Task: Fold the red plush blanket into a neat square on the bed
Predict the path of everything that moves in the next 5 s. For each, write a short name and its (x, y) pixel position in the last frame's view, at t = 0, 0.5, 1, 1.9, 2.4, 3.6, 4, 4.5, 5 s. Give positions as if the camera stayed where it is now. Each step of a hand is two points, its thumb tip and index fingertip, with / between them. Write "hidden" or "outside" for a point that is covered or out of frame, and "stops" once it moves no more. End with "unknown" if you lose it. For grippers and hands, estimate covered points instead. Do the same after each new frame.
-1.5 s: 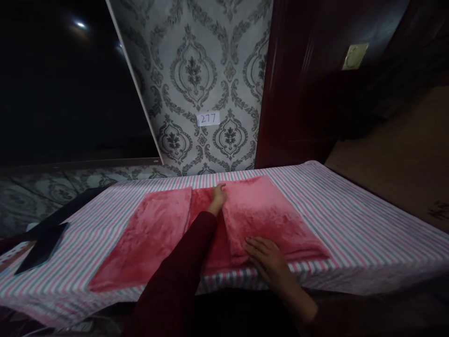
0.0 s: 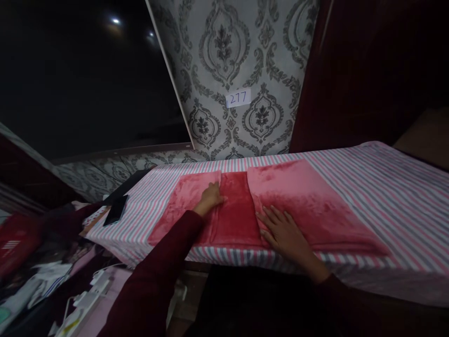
red plush blanket: (240, 206) (244, 206) (251, 204) (249, 204) (251, 207) (256, 208) (250, 205) stops
left hand: (223, 200)/(219, 187) (222, 180)/(225, 177) (228, 184)/(228, 181) (205, 195)/(201, 186) (199, 180)/(199, 175) (204, 181)/(202, 176) (200, 202)/(200, 192) (202, 206)/(200, 193) (202, 206)/(200, 193)
right hand: (262, 228)/(255, 214) (260, 228)/(254, 214) (261, 228)/(255, 214) (224, 209)/(225, 195) (231, 177)/(230, 169) (220, 189)/(225, 182) (243, 223)/(226, 221) (231, 220)/(227, 219) (221, 241)/(222, 219)

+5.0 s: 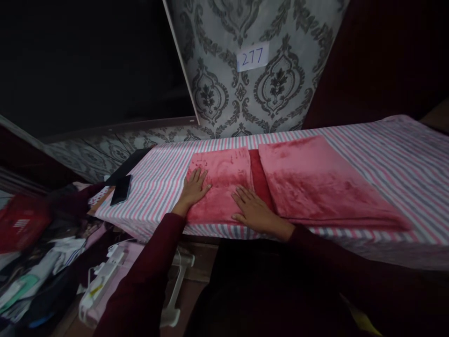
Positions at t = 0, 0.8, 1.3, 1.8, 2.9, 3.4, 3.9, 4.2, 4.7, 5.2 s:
left hand: (209, 185)/(206, 171) (207, 183)/(205, 173) (208, 176)/(206, 165) (200, 181)/(201, 170) (275, 192)/(282, 182) (293, 224)/(295, 204) (280, 211)/(285, 213) (271, 211)/(281, 213) (272, 213)/(284, 212) (275, 220)/(287, 217)
right hand: (232, 217)/(231, 196) (226, 184)/(229, 170) (230, 167)/(236, 157) (230, 166)/(237, 158) (287, 215)/(283, 197) (297, 215)/(288, 200) (299, 211)/(290, 207) (325, 194)/(326, 179) (336, 201)/(341, 187) (331, 186)/(333, 170)

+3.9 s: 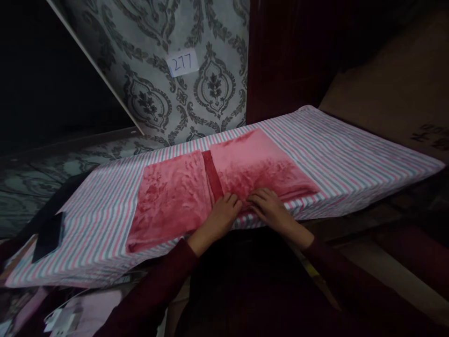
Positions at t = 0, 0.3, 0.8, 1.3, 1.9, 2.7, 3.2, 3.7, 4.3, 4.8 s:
left hand: (236, 207)/(241, 207) (230, 209)/(238, 208) (231, 211)/(240, 207) (234, 217)/(242, 211) (234, 224)/(241, 209) (211, 221)/(208, 208) (206, 216)/(209, 213) (208, 226)/(207, 212) (204, 223)/(212, 209) (202, 219)/(206, 204)
right hand: (250, 203)/(244, 201) (266, 182)/(265, 169) (277, 184)/(279, 172) (270, 173)/(270, 160) (213, 161)/(213, 151) (214, 172)/(210, 164) (209, 180)/(205, 178) (209, 183)/(203, 177) (205, 178)/(198, 170) (197, 176)/(193, 170)

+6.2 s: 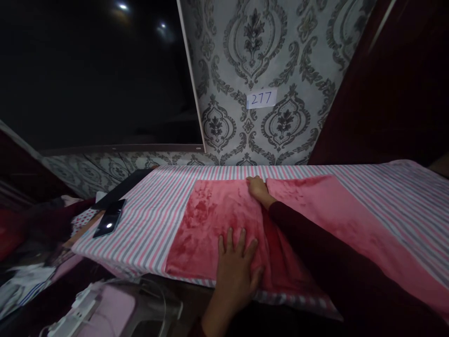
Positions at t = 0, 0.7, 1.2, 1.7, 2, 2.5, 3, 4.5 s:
red plush blanket: (270, 227) (270, 226) (271, 227) (271, 228) (270, 228) (268, 224) (267, 222) (260, 218)
left hand: (254, 266)/(256, 240) (229, 209)/(232, 200) (215, 190)/(208, 183) (216, 188)/(209, 181) (217, 187)/(209, 181) (219, 207)/(217, 193) (217, 208)/(216, 193) (295, 192)/(284, 180)
right hand: (248, 182)/(245, 179) (236, 192)/(241, 184) (235, 192)/(242, 183) (232, 192)/(240, 180) (233, 199)/(242, 187) (236, 222)/(240, 201) (273, 231)/(272, 210) (314, 184)/(315, 174)

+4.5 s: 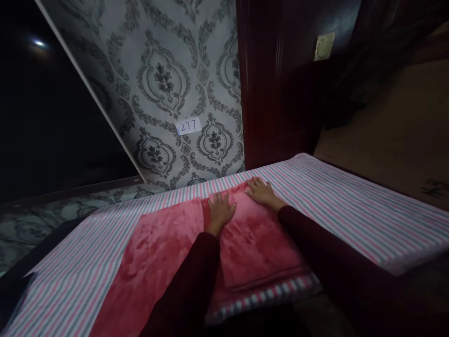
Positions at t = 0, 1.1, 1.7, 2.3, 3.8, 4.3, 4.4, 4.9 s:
red plush blanket: (212, 238) (212, 241) (212, 239) (215, 240) (201, 255) (238, 227) (254, 222) (259, 225)
left hand: (234, 203)/(227, 194) (235, 204)/(226, 195) (238, 210)/(231, 200) (233, 237)/(230, 220) (141, 296)/(136, 264) (175, 265)/(169, 244) (199, 254)/(195, 239) (227, 248)/(224, 237)
right hand: (246, 191)/(248, 182) (248, 193)/(251, 186) (250, 200)/(249, 191) (255, 222)/(252, 207) unknown

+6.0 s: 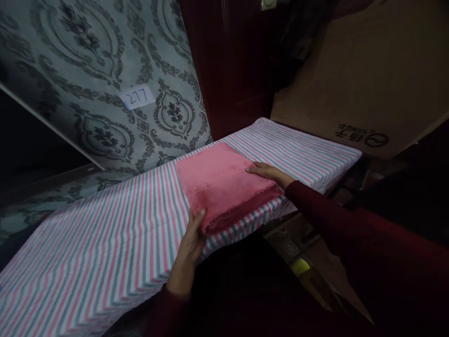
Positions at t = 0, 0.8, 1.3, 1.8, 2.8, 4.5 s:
red plush blanket: (224, 183) (182, 214) (182, 214) (180, 211) (178, 214) (187, 216)
left hand: (206, 208)/(200, 199) (136, 239)/(135, 235) (150, 230)/(130, 222) (136, 214)/(123, 205) (215, 177)/(210, 167) (120, 267)/(127, 258)
right hand: (246, 169)/(243, 168) (225, 191)/(225, 188) (210, 171)/(212, 169) (229, 203)/(228, 197) (227, 226)/(232, 233) (234, 222)/(238, 230)

